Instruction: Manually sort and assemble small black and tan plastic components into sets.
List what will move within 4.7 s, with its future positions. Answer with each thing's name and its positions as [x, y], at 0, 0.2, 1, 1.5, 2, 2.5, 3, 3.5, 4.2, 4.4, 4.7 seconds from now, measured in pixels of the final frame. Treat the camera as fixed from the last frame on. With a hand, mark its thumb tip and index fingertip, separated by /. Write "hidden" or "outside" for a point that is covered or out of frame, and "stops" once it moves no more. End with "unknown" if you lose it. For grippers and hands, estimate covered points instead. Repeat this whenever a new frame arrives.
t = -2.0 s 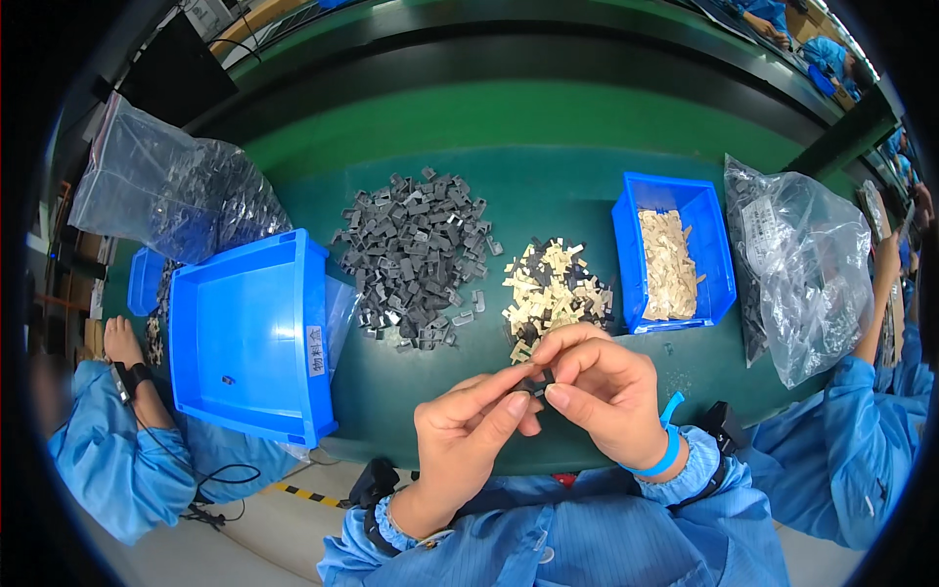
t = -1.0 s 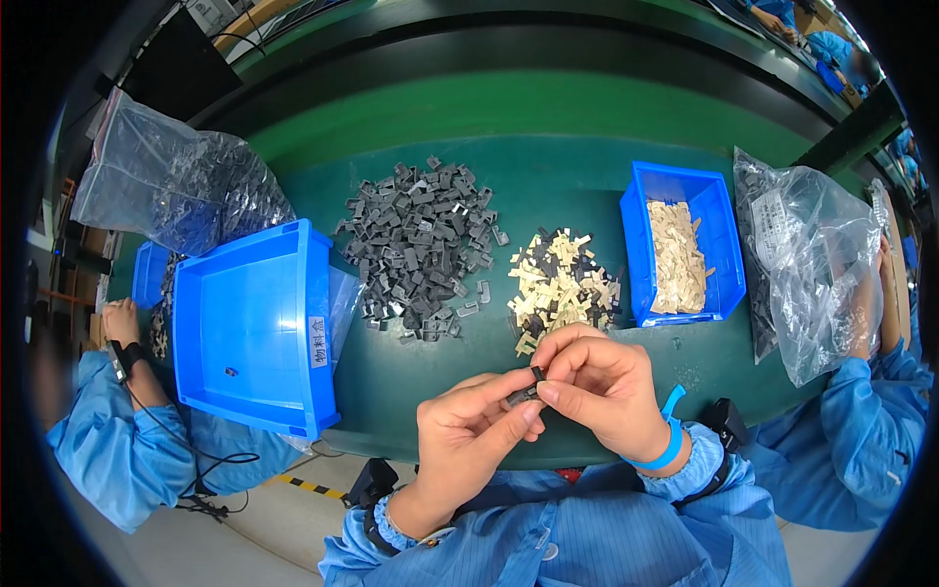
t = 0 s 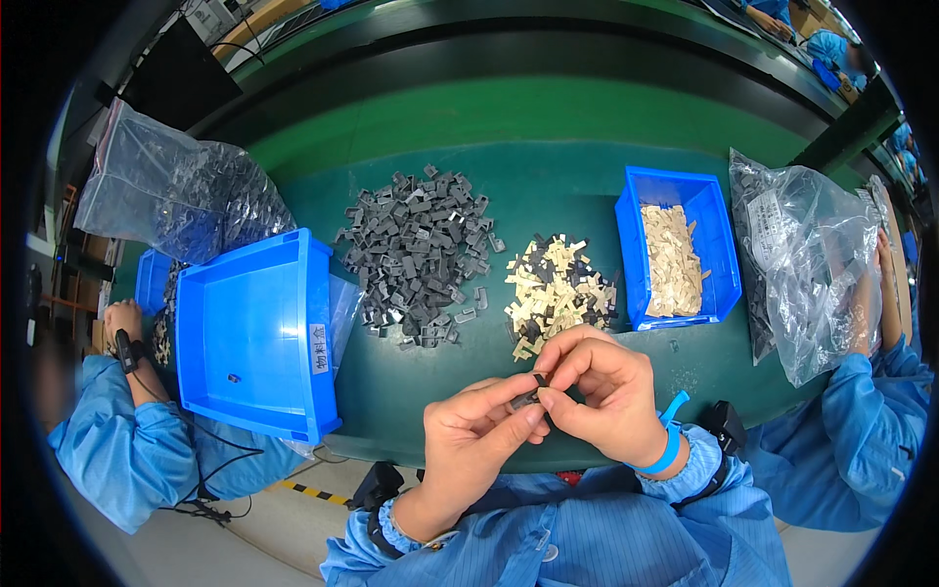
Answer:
dark gray plastic housing with black strip: [527, 396] [529, 395] [532, 395] [529, 392] [531, 395] [533, 396] [536, 395] [538, 395] [527, 397] [531, 406] [536, 417]
left hand: [534, 415]/[537, 374] [534, 415]/[537, 375] [532, 413]/[540, 374] [533, 409]/[538, 368] [537, 413]/[540, 372] [538, 412]/[544, 373] [539, 412]/[545, 374] [540, 412]/[547, 375] [527, 412]/[532, 379] [519, 418]/[523, 386] [526, 425]/[528, 393]
right hand: [543, 398]/[554, 392] [544, 396]/[557, 393] [551, 397]/[562, 394] [555, 390]/[561, 391] [552, 394]/[562, 393] [550, 399]/[558, 395] [550, 398]/[562, 394] [550, 397]/[565, 393] [546, 407]/[560, 395] [546, 419]/[553, 394] [555, 416]/[549, 376]

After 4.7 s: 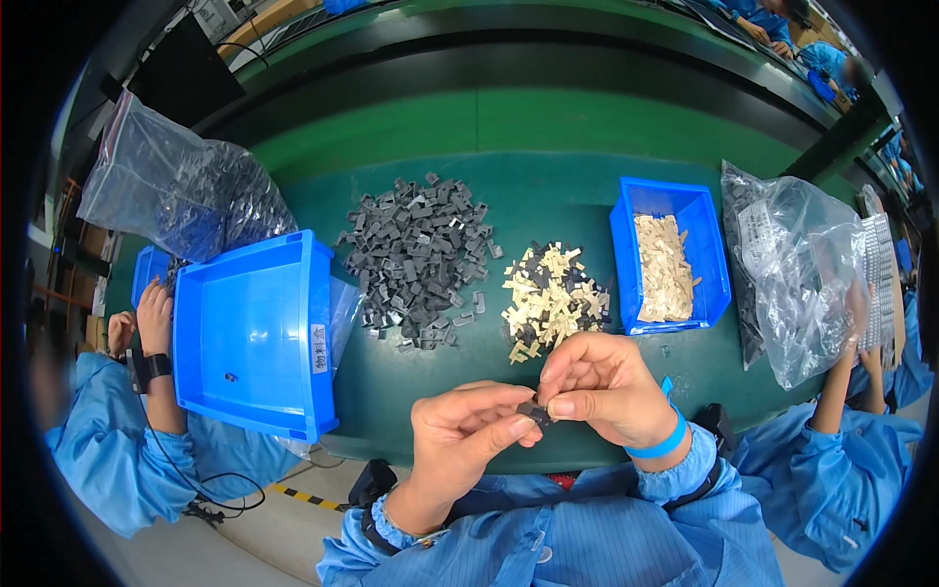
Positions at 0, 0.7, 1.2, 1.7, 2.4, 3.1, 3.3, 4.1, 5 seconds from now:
dark gray plastic housing with black strip: [534, 414] [532, 407] [542, 389] [462, 418] [274, 405] stops
black flexible adhesive strip: hidden hidden hidden hidden hidden [509, 356] [500, 373] [521, 378] [516, 398]
tan backing paper: hidden hidden hidden hidden hidden [509, 356] [500, 373] [517, 380] [522, 395]
left hand: [524, 424]/[526, 392] [526, 419]/[522, 382] [512, 394]/[533, 369] [428, 422]/[434, 410] [448, 395]/[442, 364] [512, 376]/[521, 351] [494, 381]/[510, 374] [508, 392]/[520, 381] [512, 409]/[519, 404]
right hand: [552, 414]/[547, 375] [548, 395]/[542, 382] [546, 395]/[548, 367] [490, 427]/[472, 399] [540, 324]/[536, 318] [525, 348]/[522, 347] [520, 371]/[518, 359] [527, 392]/[528, 373] [538, 408]/[530, 393]

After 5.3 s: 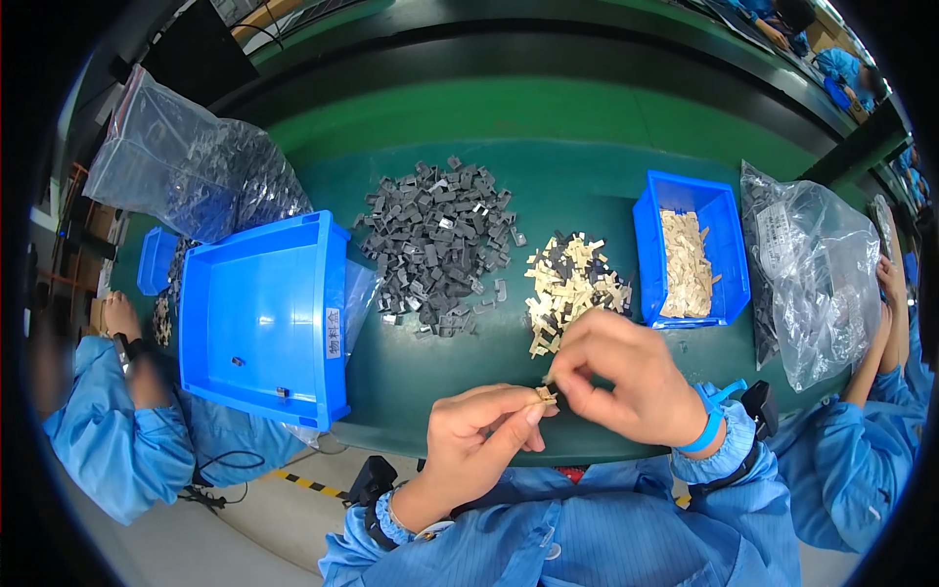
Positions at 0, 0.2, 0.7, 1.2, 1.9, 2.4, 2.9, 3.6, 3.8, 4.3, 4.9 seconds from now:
black flexible adhesive strip: [544, 395] [528, 378] [530, 379] [526, 384] [537, 378] [541, 377] [566, 407] [569, 325] [570, 325] [550, 364] [560, 362]
left hand: [537, 409]/[547, 401] [523, 397]/[533, 385] [524, 398]/[531, 380] [518, 392]/[518, 375] [517, 395]/[532, 377] [530, 393]/[531, 381] [545, 418]/[565, 426] [502, 297]/[493, 282] [500, 292]/[490, 281] [540, 377]/[541, 369] [529, 400]/[536, 357]
right hand: [565, 383]/[565, 375] [564, 380]/[561, 371] [551, 391]/[541, 381] [548, 390]/[536, 383] [584, 369]/[577, 359] [730, 258]/[733, 253] [581, 406]/[581, 395] [580, 339]/[585, 331] [577, 339]/[583, 328] [554, 377]/[562, 329] [556, 391]/[567, 363]

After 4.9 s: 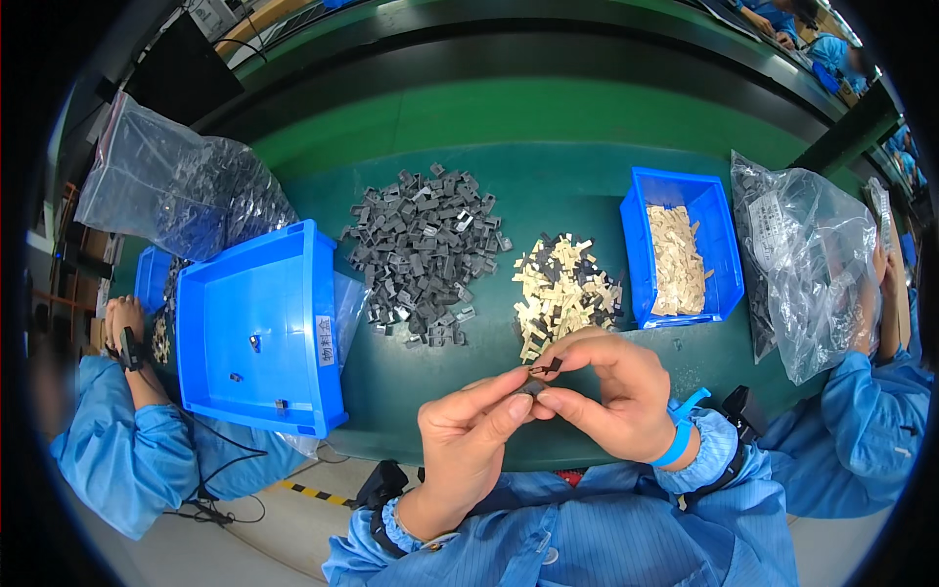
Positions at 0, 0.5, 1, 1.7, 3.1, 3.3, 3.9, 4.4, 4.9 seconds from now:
black flexible adhesive strip: [547, 368] [542, 374] [542, 377] [547, 380] [544, 373] [544, 372] [544, 373] [541, 373] [537, 399]
left hand: [518, 407]/[523, 364] [527, 408]/[526, 369] [529, 410]/[530, 371] [537, 411]/[538, 376] [530, 403]/[532, 368] [536, 402]/[534, 370] [535, 404]/[536, 371] [530, 405]/[530, 374] [526, 418]/[535, 377]
right hand: [545, 397]/[554, 369] [549, 388]/[551, 382] [545, 392]/[553, 384] [548, 396]/[563, 385] [555, 381]/[557, 382] [555, 384]/[559, 382] unknown

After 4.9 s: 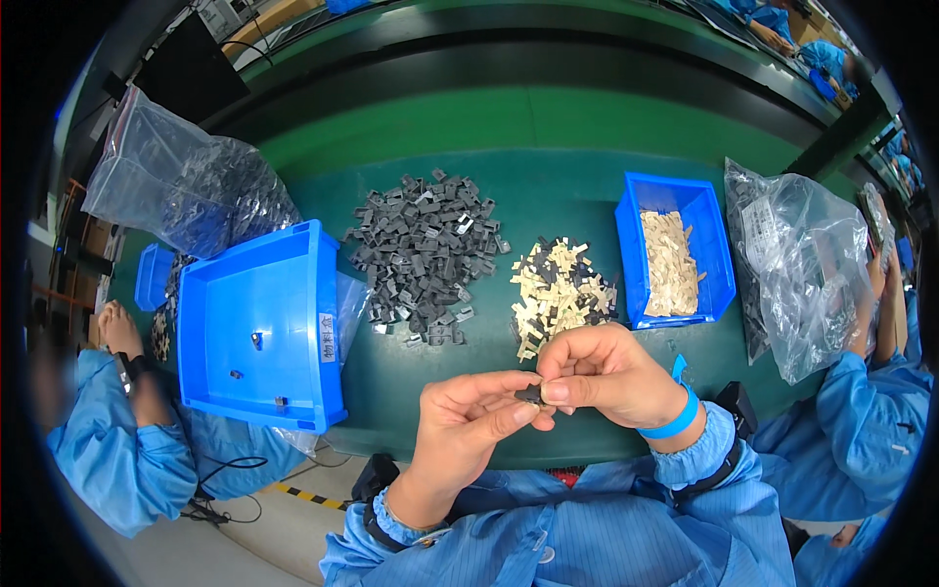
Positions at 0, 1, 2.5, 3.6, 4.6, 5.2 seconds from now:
dark gray plastic housing: [530, 395] [482, 423] [280, 378] stops
left hand: [524, 412]/[532, 372] [463, 438]/[477, 410] [495, 341]/[492, 311] [517, 376]/[525, 363] [511, 373]/[517, 356] [512, 382]/[510, 361]
right hand: [549, 394]/[545, 389] [523, 401]/[547, 387] [538, 326]/[538, 316] [536, 366]/[524, 352] [534, 367]/[528, 363] [527, 371]/[518, 368]

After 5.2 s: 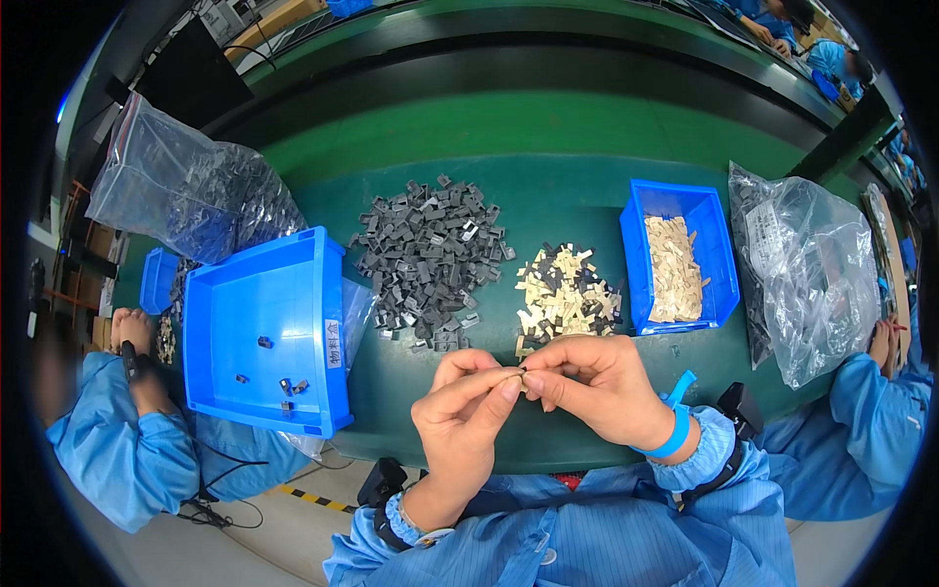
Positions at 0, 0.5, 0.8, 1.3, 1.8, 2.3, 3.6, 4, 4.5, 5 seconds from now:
black flexible adhesive strip: [521, 373] [508, 379] [540, 398] [546, 411] [547, 327] [546, 327] [531, 363] stops
tan backing paper: [525, 384] [695, 254] hidden hidden hidden hidden hidden hidden hidden hidden
dark gray plastic housing: hidden hidden hidden hidden hidden [531, 353] [524, 377] [525, 382] stops
left hand: [516, 389]/[514, 368] [504, 395]/[494, 379] [516, 412]/[531, 414] [528, 433]/[537, 422] [477, 333]/[465, 316] [521, 359]/[511, 347] [521, 397]/[516, 367] [525, 398]/[521, 373] stops
right hand: [531, 377]/[522, 375] [708, 256]/[712, 256] [650, 315]/[656, 304] [558, 412]/[565, 400] [557, 340]/[567, 335] [547, 356]/[551, 334] [542, 377]/[546, 374] [542, 383]/[546, 377] stops

